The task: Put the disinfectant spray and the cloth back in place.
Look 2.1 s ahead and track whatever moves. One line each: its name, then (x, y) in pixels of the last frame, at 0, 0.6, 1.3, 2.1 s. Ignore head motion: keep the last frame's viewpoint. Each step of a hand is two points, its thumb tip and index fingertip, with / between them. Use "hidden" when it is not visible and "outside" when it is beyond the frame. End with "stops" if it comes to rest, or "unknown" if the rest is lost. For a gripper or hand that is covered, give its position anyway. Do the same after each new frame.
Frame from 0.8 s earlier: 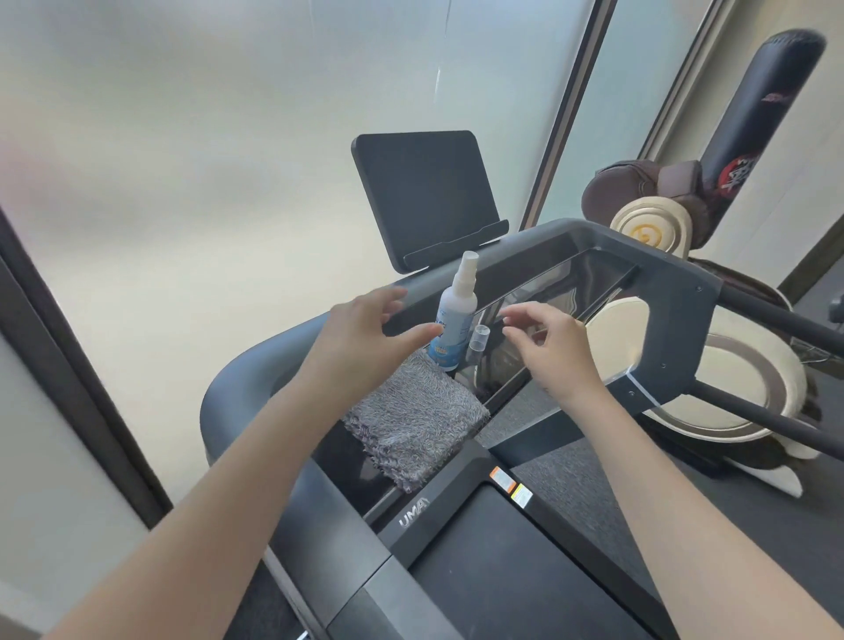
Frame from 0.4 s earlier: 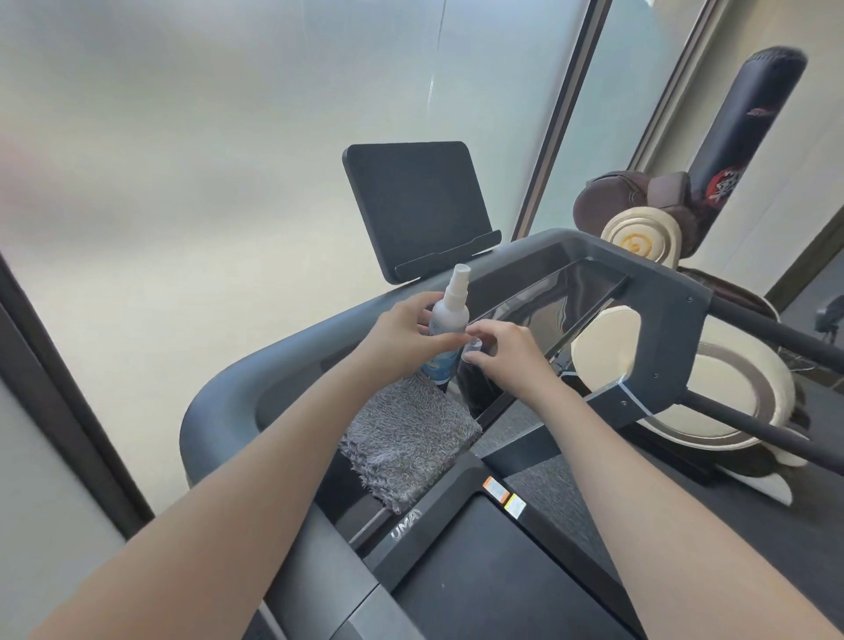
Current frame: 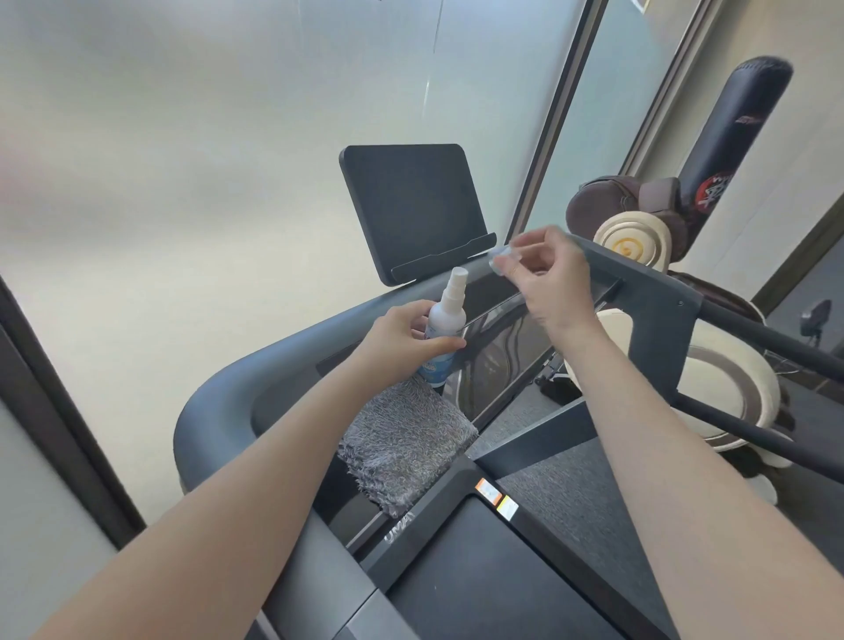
small clear plastic spray cap: (502, 259) (462, 264) (455, 276) (458, 279)
right hand: (494, 254)/(512, 246) (452, 266)/(459, 256) (448, 278)/(453, 274) (442, 293)/(468, 241)

